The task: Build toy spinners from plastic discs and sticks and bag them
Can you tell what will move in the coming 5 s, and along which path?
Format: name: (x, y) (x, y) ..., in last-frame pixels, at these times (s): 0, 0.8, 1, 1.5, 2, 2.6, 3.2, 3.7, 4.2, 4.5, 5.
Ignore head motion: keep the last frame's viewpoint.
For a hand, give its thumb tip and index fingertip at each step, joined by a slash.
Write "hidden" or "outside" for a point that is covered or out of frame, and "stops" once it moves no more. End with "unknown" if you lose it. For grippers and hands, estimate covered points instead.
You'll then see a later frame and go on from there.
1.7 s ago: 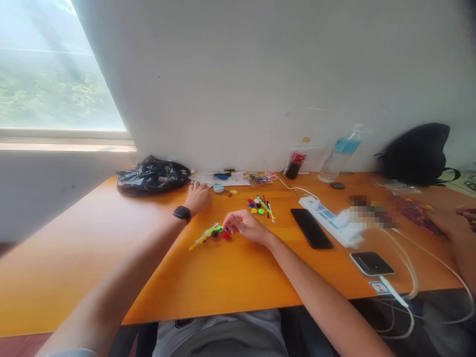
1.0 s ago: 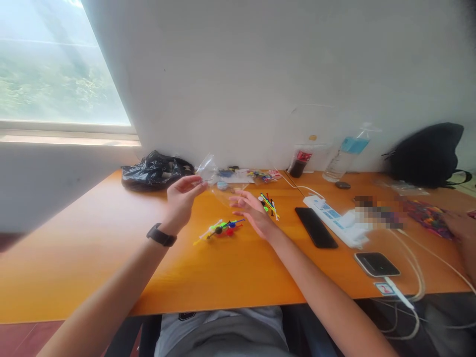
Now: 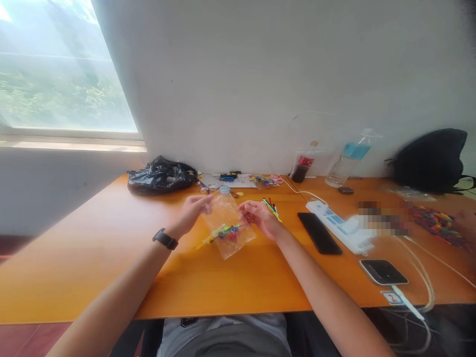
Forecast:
clear plastic zip bag: (228, 226) (228, 226) (225, 227) (229, 192) (222, 178) (229, 182) (228, 175) (223, 173) (223, 176) (223, 177) (231, 179)
left hand: (213, 195)/(209, 209) (228, 209)/(222, 225) (230, 211)/(224, 224) (231, 200)/(222, 204) (230, 181)/(229, 167) (229, 191)/(239, 156) (237, 189)/(231, 144) (207, 141)/(222, 148) (208, 141)/(221, 147) (208, 141)/(222, 147) (238, 198)/(244, 155)
right hand: (244, 208)/(240, 213) (246, 204)/(254, 193) (236, 218)/(234, 208) (233, 194)/(233, 197) (228, 169)/(229, 174) (233, 164)/(224, 177) (241, 154)/(223, 155) (244, 143)/(216, 160) (241, 146)/(211, 161) (238, 147)/(208, 162) (240, 148)/(218, 171)

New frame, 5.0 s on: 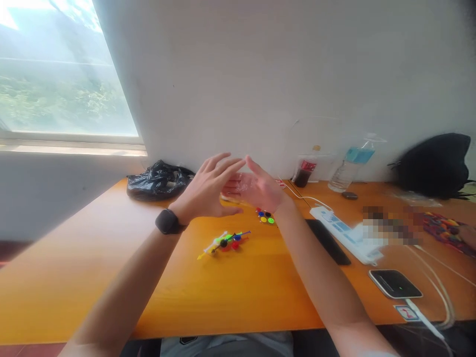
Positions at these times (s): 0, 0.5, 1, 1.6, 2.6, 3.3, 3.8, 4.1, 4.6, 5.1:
clear plastic zip bag: (235, 186) (231, 192) (215, 189) (215, 190) (224, 188) (215, 184) (215, 185) (221, 184) (223, 183) (225, 187)
yellow spinner: (208, 250) (208, 250) (207, 252) hidden (223, 194) hidden hidden hidden hidden hidden
white spinner: (216, 241) (216, 241) (216, 241) (216, 241) (216, 241) (216, 241) (198, 230) (226, 176) (234, 178) (227, 187)
left hand: (242, 206)/(248, 162) (228, 202)/(234, 174) (219, 200)/(217, 179) (223, 200)/(221, 181) (228, 198)/(230, 172) (219, 194)/(219, 172) (218, 192)/(219, 171) (223, 195)/(222, 173) (224, 194)/(225, 171) (229, 195)/(231, 171)
right hand: (244, 154)/(221, 178) (229, 174)/(224, 185) (214, 251)/(211, 248) (204, 244)/(204, 250) (236, 181)/(231, 184) (211, 229)/(213, 233) (199, 226)/(196, 230) (236, 171)/(230, 171) (249, 167)/(245, 165) (230, 183)/(229, 185)

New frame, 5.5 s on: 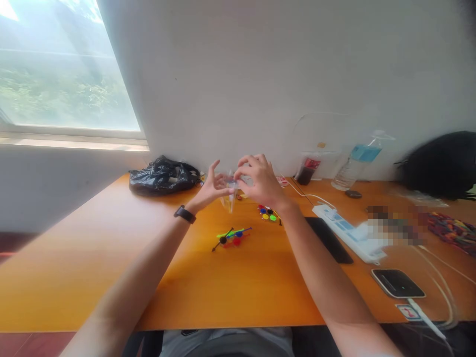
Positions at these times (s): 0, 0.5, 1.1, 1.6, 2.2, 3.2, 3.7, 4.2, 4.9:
clear plastic zip bag: (230, 192) (236, 198) (227, 196) (226, 196) (230, 202) (232, 202) (229, 197) (228, 197) (232, 203)
white spinner: (232, 198) (242, 202) hidden hidden (234, 208) hidden hidden hidden hidden
black spinner: (223, 240) (223, 240) (223, 240) (222, 239) (231, 177) (237, 206) (233, 198) (233, 198) (238, 204)
green spinner: (230, 234) (230, 234) (230, 234) (230, 234) (230, 234) (230, 234) (230, 234) (224, 226) (238, 184)
left hand: (233, 190)/(224, 162) (240, 204)/(241, 200) (232, 204)/(231, 198) (233, 208)/(231, 202) (236, 208)/(234, 202) (237, 211)/(237, 202) (235, 204)/(231, 202) (234, 205)/(232, 200) (239, 211)/(237, 205)
right hand: (239, 178)/(237, 183) (249, 173)/(248, 176) (236, 236)/(231, 233) (233, 238)/(233, 234) (239, 170)/(236, 173) (237, 189)/(239, 191) (238, 219)/(235, 220) (232, 229)/(235, 227) (243, 178)/(238, 182)

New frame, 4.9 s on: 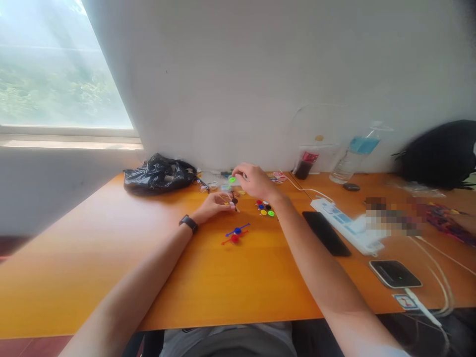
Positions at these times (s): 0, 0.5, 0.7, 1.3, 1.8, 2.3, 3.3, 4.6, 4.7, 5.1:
clear plastic zip bag: (229, 199) (231, 203) (231, 203) (229, 204) (222, 209) (219, 207) (218, 206) (221, 206) stops
black spinner: (234, 200) (236, 203) (236, 203) (233, 207) (227, 215) (224, 211) (222, 209) hidden hidden hidden
green spinner: (233, 179) (227, 196) (231, 200) (229, 203) (218, 214) (215, 211) (214, 210) (218, 216) (217, 216) (223, 220)
blue spinner: (237, 231) (237, 231) (237, 231) (237, 231) (237, 231) (237, 231) (237, 208) (224, 210) stops
left hand: (236, 207)/(234, 202) (238, 212)/(237, 207) (237, 211)/(238, 206) (233, 214)/(235, 211) (226, 222)/(229, 215) (225, 214)/(226, 212) (224, 213)/(224, 210) (229, 219)/(230, 217) stops
right hand: (239, 174)/(234, 178) (233, 184)/(227, 190) (226, 184)/(230, 191) (230, 191)/(232, 195) (224, 195)/(223, 201) (236, 203)/(236, 205) (246, 205)/(243, 206) (226, 191)/(231, 202) stops

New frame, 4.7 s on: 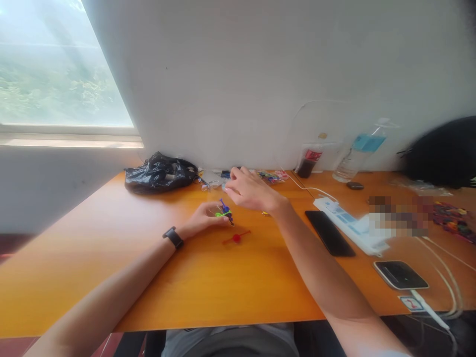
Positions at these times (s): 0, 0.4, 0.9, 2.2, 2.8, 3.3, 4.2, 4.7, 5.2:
clear plastic zip bag: (223, 205) (224, 207) (224, 208) (220, 203) (222, 206) (223, 206) (229, 232) (237, 238) (236, 241)
white spinner: hidden hidden hidden hidden hidden hidden (234, 243) (243, 246) (243, 250)
green spinner: (219, 215) (225, 219) (225, 221) hidden hidden hidden (226, 239) (234, 243) (234, 246)
blue spinner: (225, 209) (225, 211) (225, 213) (221, 204) (224, 208) (224, 208) (233, 233) (239, 234) (238, 236)
red spinner: (237, 238) (237, 238) (237, 238) (223, 185) (221, 194) (220, 206) (224, 227) (230, 234) (230, 237)
left hand: (231, 219)/(232, 216) (230, 219)/(231, 215) (229, 221)/(231, 213) (227, 210)/(225, 205) (231, 215)/(229, 212) (230, 215)/(229, 211) (229, 202)/(235, 213) (231, 216)/(230, 210) (232, 216)/(231, 211)
right hand: (228, 188)/(234, 199) (226, 190)/(231, 200) (231, 186)/(224, 186) (233, 187)/(233, 189) (228, 187)/(220, 193) (219, 188)/(219, 194) (235, 211)/(233, 205) (245, 210)/(242, 206) (245, 213)/(242, 215)

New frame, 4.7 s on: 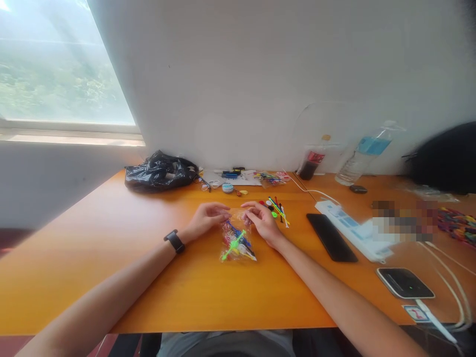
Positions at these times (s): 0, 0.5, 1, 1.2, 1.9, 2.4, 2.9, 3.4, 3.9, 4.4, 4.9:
left hand: (231, 217)/(230, 211) (232, 217)/(230, 212) (233, 220)/(232, 216) (230, 215)/(231, 214) (232, 216)/(231, 215) (231, 213)/(228, 218) (231, 218)/(229, 216) (230, 215)/(228, 214) (230, 214)/(228, 215) (232, 218)/(232, 214) (232, 215)/(225, 221)
right hand: (245, 211)/(242, 208) (245, 214)/(242, 216) (241, 217)/(241, 214) (243, 216)/(239, 213) (238, 217)/(238, 219) (243, 210)/(239, 218) (241, 217)/(238, 213) (244, 214)/(239, 209) (245, 214)/(240, 212) (239, 217)/(238, 215) (240, 215)/(239, 218)

